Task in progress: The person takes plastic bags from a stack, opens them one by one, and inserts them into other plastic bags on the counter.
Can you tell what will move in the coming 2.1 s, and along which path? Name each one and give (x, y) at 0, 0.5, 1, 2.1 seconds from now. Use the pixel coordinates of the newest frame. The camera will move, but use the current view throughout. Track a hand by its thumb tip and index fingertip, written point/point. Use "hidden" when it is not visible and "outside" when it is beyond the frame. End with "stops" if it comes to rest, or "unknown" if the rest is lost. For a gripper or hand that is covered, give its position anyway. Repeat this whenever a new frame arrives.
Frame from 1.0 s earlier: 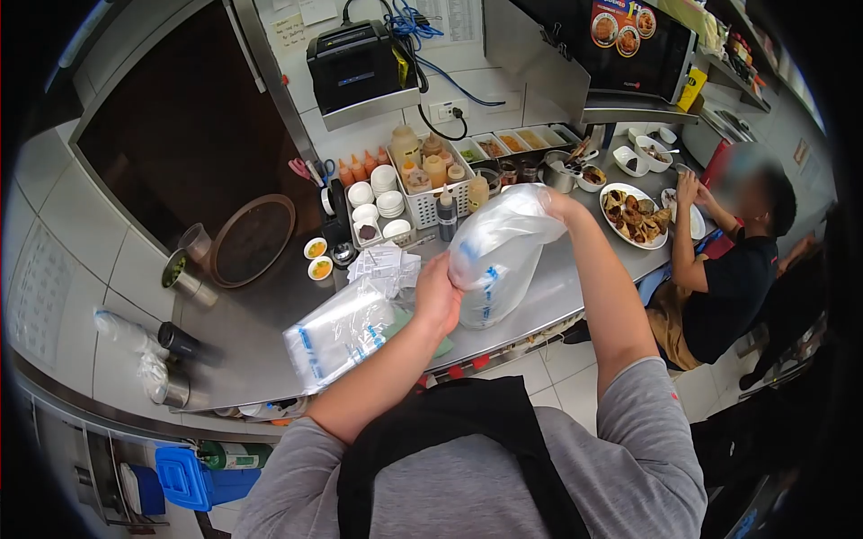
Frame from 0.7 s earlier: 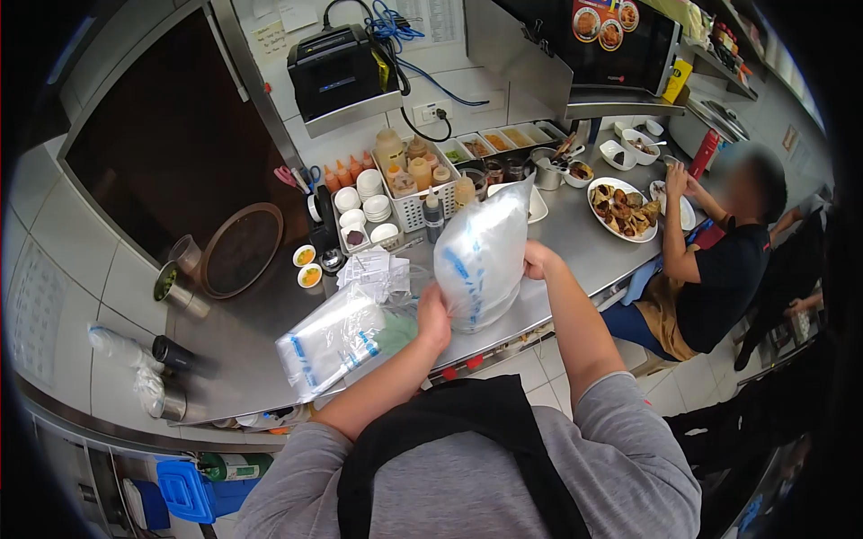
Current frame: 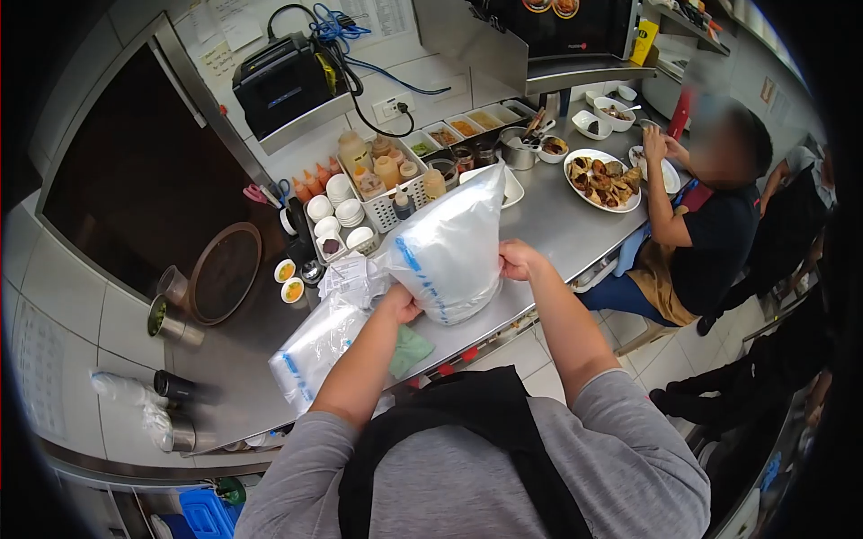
puffed-open clear plastic bag with blue print: (450, 248) (444, 259) (445, 259) (433, 275)
flat clear plastic bag with blue print: (318, 352) (318, 352) (318, 352) (296, 366)
left hand: (418, 269)/(427, 270) (411, 309)/(424, 308) (416, 320)/(412, 310) (219, 356)/(224, 354)
right hand: (485, 241)/(479, 244) (493, 274)/(491, 277) (492, 290)/(488, 293) (335, 368)/(322, 345)

